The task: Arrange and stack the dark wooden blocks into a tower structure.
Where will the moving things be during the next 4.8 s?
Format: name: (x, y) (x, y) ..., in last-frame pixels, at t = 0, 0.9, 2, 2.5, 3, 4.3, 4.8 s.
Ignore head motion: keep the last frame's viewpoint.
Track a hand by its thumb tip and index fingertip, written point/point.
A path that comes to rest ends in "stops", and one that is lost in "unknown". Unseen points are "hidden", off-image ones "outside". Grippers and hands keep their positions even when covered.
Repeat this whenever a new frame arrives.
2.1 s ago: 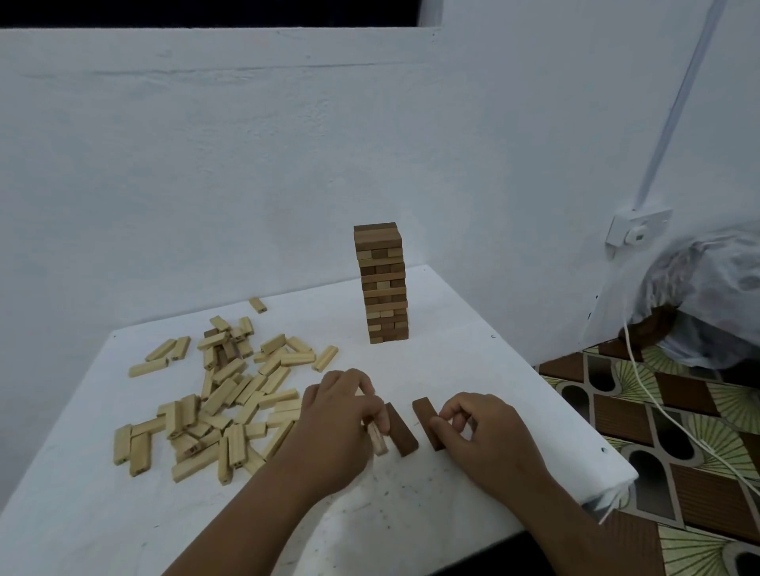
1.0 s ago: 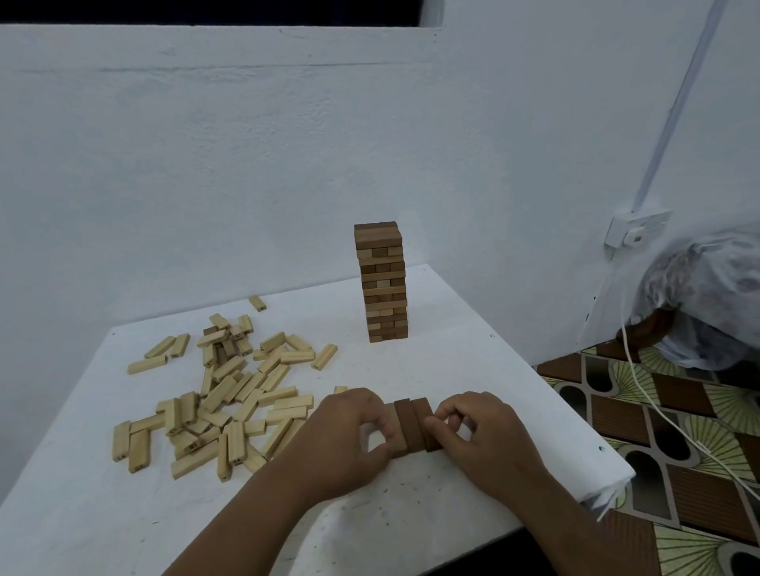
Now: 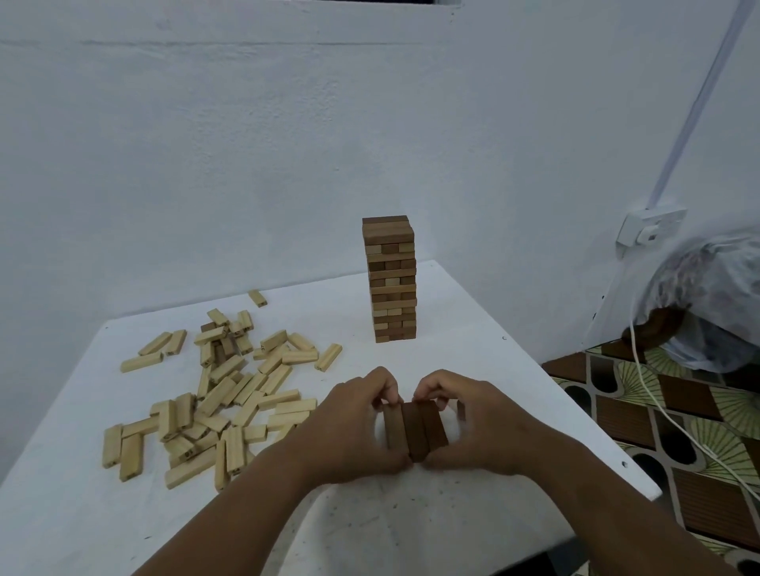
medium brown wooden block: (395, 429) (369, 210) (369, 222) stops
dark brown wooden block: (414, 430) (388, 208) (386, 220) stops
dark brown wooden block: (432, 426) (407, 206) (403, 219) stops
tan-brown wooden block: hidden hidden hidden hidden hidden (190, 312) (124, 326)
left hand: (416, 457)/(399, 406) (387, 231)/(365, 169) (372, 207)/(357, 160) (243, 252)/(241, 232) (198, 352)/(216, 336) (186, 306)/(187, 322) (112, 312)/(114, 309)
right hand: (420, 462)/(417, 404) (396, 231)/(398, 177) (388, 224)/(386, 172) (281, 242)/(279, 212) (242, 340)/(227, 344) (201, 344)/(211, 319) (197, 320)/(201, 299)

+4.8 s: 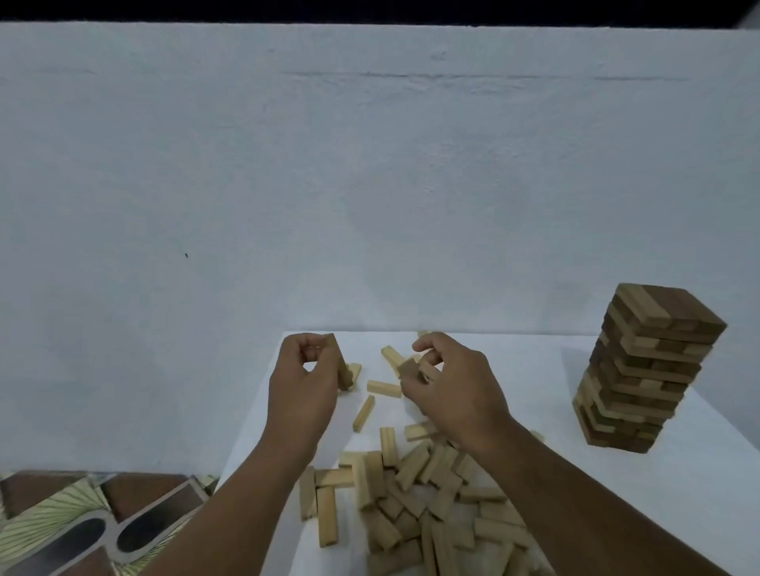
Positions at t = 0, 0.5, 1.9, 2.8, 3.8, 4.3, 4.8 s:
tan-brown wooden block: (341, 366) (567, 538) outside outside outside outside outside
tan-brown wooden block: (410, 369) outside outside outside outside outside outside
tan-brown wooden block: (429, 372) (684, 532) outside outside outside outside outside
left hand: (334, 350)/(334, 345) (580, 506)/(564, 505) outside outside outside outside outside
right hand: (407, 374)/(412, 350) (639, 538)/(658, 537) outside outside outside outside outside

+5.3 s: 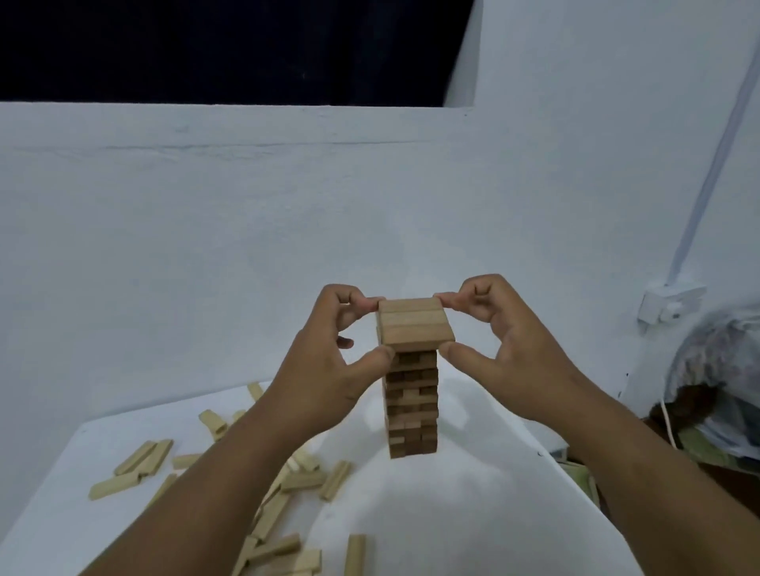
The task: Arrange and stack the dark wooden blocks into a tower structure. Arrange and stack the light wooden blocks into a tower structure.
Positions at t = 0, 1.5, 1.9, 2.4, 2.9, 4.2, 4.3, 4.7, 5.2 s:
tan-brown wooden block: (417, 336) (406, 322) stops
pile of light wooden blocks: (267, 505) (267, 505) (267, 505) (267, 505) (254, 556) outside (178, 573) stops
left hand: (389, 348)/(370, 313) (335, 337)/(316, 288) (183, 402)/(174, 359) (130, 442)/(143, 421) (121, 495)/(147, 459) outside (84, 548)/(139, 526) (319, 349)/(341, 338) (360, 302)/(415, 318)
right hand: (442, 347)/(456, 307) (400, 297)/(407, 254) (258, 360)/(254, 323) (215, 409)/(230, 389) (179, 484)/(184, 463) (313, 472)/(290, 464) (371, 447)/(342, 449) (468, 343)/(441, 346) (454, 297)/(414, 298)

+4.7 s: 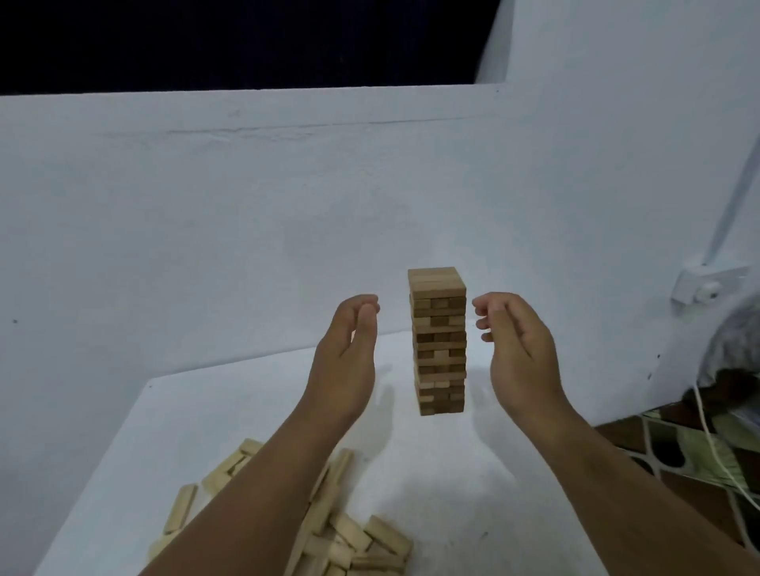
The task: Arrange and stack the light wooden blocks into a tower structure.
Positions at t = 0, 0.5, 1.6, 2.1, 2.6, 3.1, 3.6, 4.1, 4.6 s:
light wooden block: hidden hidden hidden hidden (386, 556) (380, 569) (399, 555) (477, 544) (485, 534)
light wooden block: hidden hidden hidden hidden hidden (342, 550) (346, 544) (429, 537) (450, 526)
light wooden block: hidden hidden hidden hidden hidden hidden outside (431, 565) hidden
left hand: (363, 305)/(381, 298) (397, 268)/(448, 283) (405, 261)/(437, 277) (395, 283)/(383, 271) (344, 529)/(359, 526) outside/(371, 573) (360, 564)/(385, 563) (424, 551)/(422, 529) (477, 549)/(450, 489)
right hand: (499, 303)/(473, 305) (485, 263)/(446, 267) (479, 256)/(434, 271) (494, 279)/(472, 273) (405, 505)/(400, 469) outside/(384, 559) outside/(408, 556) (483, 537)/(483, 537) (482, 530)/(480, 504)

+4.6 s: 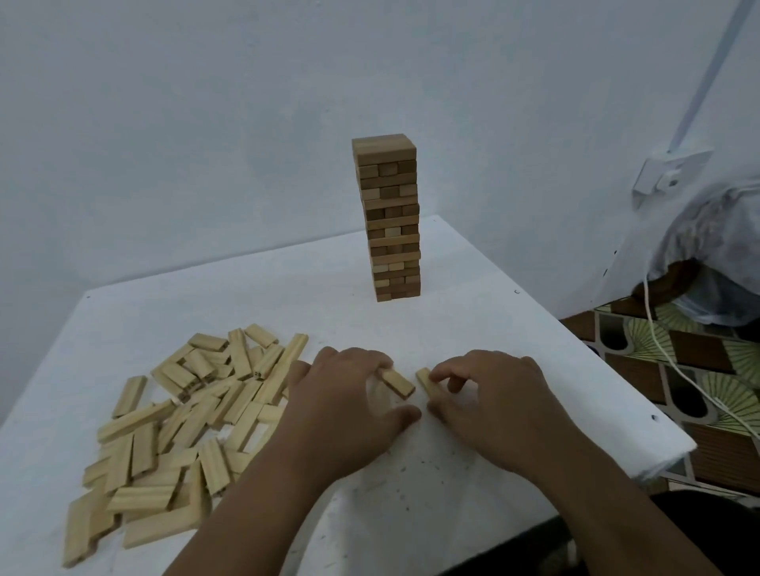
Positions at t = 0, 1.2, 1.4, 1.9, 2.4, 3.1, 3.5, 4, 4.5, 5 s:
light wooden block: (395, 381) (421, 386) (420, 386) (422, 385) (422, 387) (422, 386) (417, 388) (410, 390) stops
light wooden block: hidden (383, 401) (384, 405) (407, 392) (407, 390) (407, 388) (399, 387) stops
light wooden block: hidden hidden hidden hidden hidden hidden hidden hidden (336, 458) (383, 480)
light wooden block: hidden hidden hidden hidden hidden hidden hidden (271, 457) (279, 481) (335, 487)
light wooden block: hidden hidden hidden hidden hidden hidden hidden (253, 451) (276, 437) (282, 456)
left hand: (421, 398)/(398, 353) (397, 403)/(389, 353) (395, 416)/(387, 391) (415, 400)/(405, 382) (413, 396)/(403, 381) (412, 392)/(403, 378) (345, 399)/(339, 390) (248, 456)/(250, 442) (257, 432)/(262, 445) (328, 450)/(331, 427)
right hand: (427, 383)/(428, 365) (431, 398)/(429, 372) (429, 392)/(422, 380) (428, 390)/(422, 383) (427, 392)/(423, 385) (426, 392)/(421, 381) (403, 398)/(401, 390) (303, 439)/(278, 399) (326, 485)/(346, 482) (368, 510)/(368, 461)

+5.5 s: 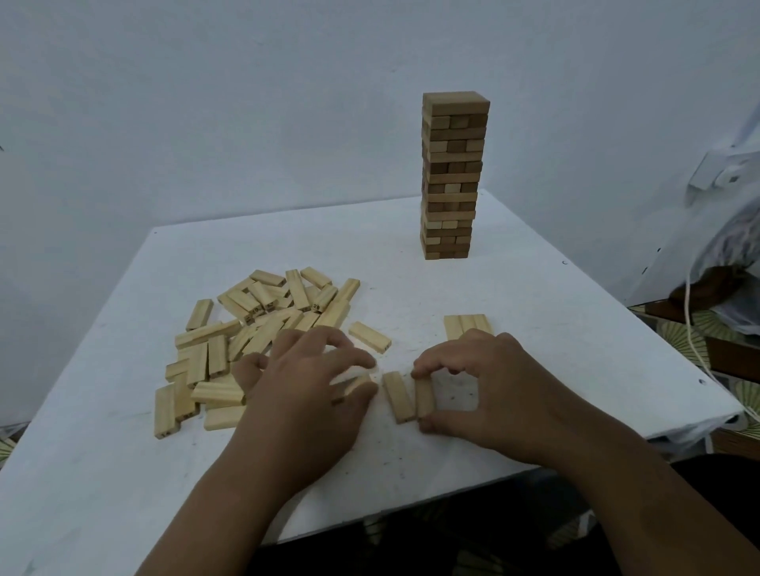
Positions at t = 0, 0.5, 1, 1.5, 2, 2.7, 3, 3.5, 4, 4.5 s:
light wooden block: (424, 397) (424, 398) (422, 392) (413, 379) (416, 383) (414, 387) (415, 387) (400, 383) (413, 353) (472, 304)
light wooden block: (399, 397) (399, 397) (404, 393) (402, 394) (404, 393) (402, 396) (403, 399) (402, 400) (418, 369) (474, 316)
light wooden block: (351, 386) (388, 419) (392, 418) (386, 404) (388, 413) (392, 417) (393, 418) (400, 418) (419, 386) (472, 330)
left hand: (378, 381)/(377, 369) (368, 376)/(358, 393) (398, 442)/(394, 387) (400, 433)/(397, 373) (374, 413)/(389, 397) (383, 414)/(384, 396) (383, 415)/(383, 401) (381, 429)/(379, 411) (396, 399)/(388, 380) (457, 331)/(456, 300)
right hand: (413, 421)/(407, 374) (412, 425)/(410, 373) (411, 419)/(407, 386) (410, 404)/(400, 393) (399, 429)/(396, 394) (405, 417)/(399, 397) (398, 455)/(396, 401) (417, 432)/(402, 396) (442, 403)/(433, 360) (480, 338)/(495, 299)

